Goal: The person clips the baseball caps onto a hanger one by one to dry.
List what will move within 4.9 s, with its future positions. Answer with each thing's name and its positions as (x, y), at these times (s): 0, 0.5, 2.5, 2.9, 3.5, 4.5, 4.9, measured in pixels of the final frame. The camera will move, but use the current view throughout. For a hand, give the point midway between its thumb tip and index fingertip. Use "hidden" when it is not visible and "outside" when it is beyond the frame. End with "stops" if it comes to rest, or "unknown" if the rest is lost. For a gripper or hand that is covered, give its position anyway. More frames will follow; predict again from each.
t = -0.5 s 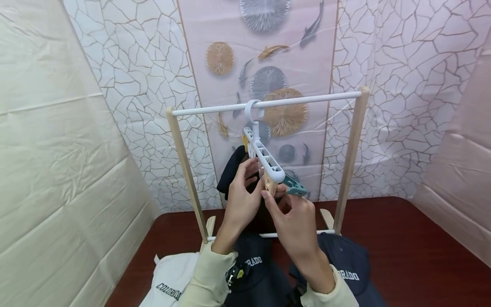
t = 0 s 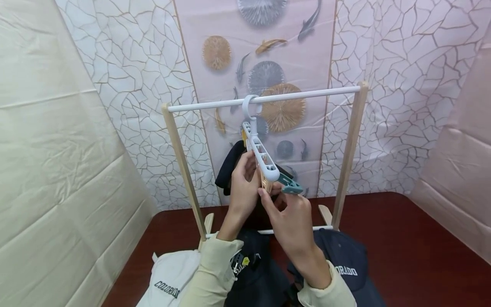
white clip hanger with colored pegs: (259, 152) (256, 152) (248, 148) stops
navy Colorado baseball cap: (336, 263) (336, 263) (336, 263) (331, 265) (325, 268) (327, 267) (334, 270)
left hand: (267, 156) (265, 159) (255, 161) stops
right hand: (270, 190) (266, 192) (326, 226) unknown

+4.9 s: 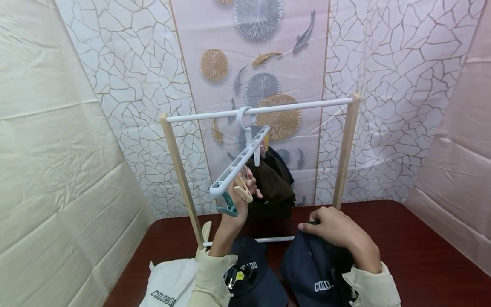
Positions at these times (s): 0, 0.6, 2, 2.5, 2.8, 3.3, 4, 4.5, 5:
navy Colorado baseball cap: (314, 269) (311, 265) (308, 266) (302, 259) (298, 259) (285, 244) (275, 237) (272, 230) (275, 228)
right hand: (312, 228) (305, 225) (298, 223) (294, 219) (289, 221) (282, 211) (273, 200) (270, 192) (269, 190)

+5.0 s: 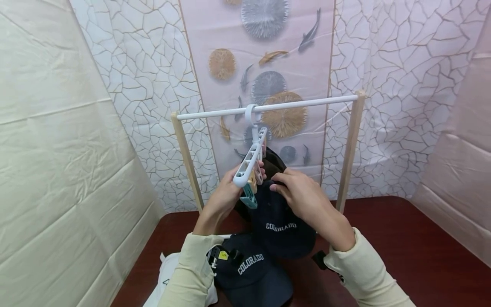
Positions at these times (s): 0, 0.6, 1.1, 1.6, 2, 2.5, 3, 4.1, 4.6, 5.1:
navy Colorado baseball cap: (281, 221) (278, 220) (272, 223) (267, 222) (266, 222) (267, 221) (261, 220) (259, 220) (261, 219) (256, 218)
left hand: (264, 167) (261, 166) (262, 166) (263, 166) (262, 166) (263, 166) (260, 169) (249, 174) (256, 178) (258, 171)
right hand: (275, 185) (272, 186) (267, 185) (265, 181) (263, 179) (264, 179) (264, 181) stops

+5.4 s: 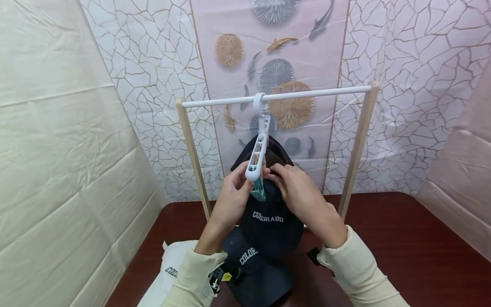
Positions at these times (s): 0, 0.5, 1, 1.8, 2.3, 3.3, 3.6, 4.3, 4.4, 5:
white clip hanger with colored pegs: (260, 147) (263, 147) (264, 148) (270, 148) (269, 150) (269, 148) (269, 149) (267, 148) stops
navy Colorado baseball cap: (271, 215) (296, 197) stops
navy Colorado baseball cap: (255, 267) (255, 267) (255, 267) (255, 267) (256, 262) (259, 265) (261, 269) (263, 268) (265, 266) (268, 255)
left hand: (266, 166) (271, 171) (274, 171) (282, 172) (280, 172) (280, 173) (279, 174) (276, 175) stops
right hand: (274, 175) (276, 188) (250, 220) (239, 223) (245, 219) (255, 230) (257, 237) (268, 239) (267, 237) (267, 230)

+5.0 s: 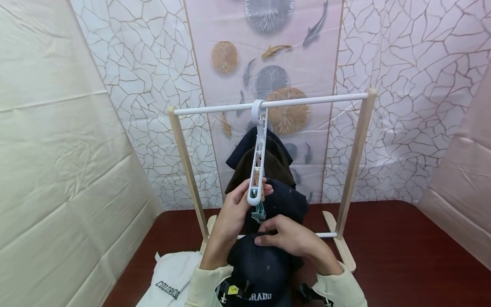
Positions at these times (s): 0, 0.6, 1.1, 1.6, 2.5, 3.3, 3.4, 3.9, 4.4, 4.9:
navy Colorado baseball cap: (260, 270) (270, 263) (265, 256) (265, 246) (270, 240) stops
right hand: (262, 241) (266, 229) (265, 224) (264, 213) (269, 204) (266, 202) (266, 201) (266, 197) stops

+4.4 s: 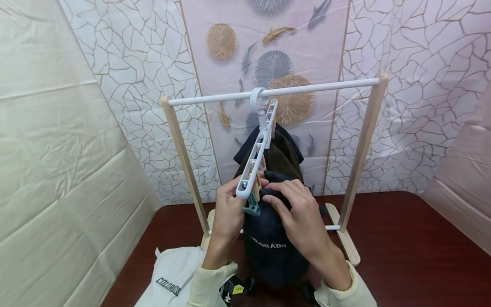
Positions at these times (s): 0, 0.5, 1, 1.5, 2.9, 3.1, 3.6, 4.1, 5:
navy Colorado baseball cap: (274, 240) (275, 241) (272, 241) (274, 241) (268, 240) (264, 239) (264, 235) (261, 235) (266, 234)
left hand: (265, 176) (265, 175) (266, 178) (266, 177) (258, 184) (257, 184) (254, 190) (253, 194) (262, 198)
right hand: (269, 192) (269, 191) (268, 192) (269, 193) (270, 192) (271, 191) (276, 188) (278, 184) (274, 187)

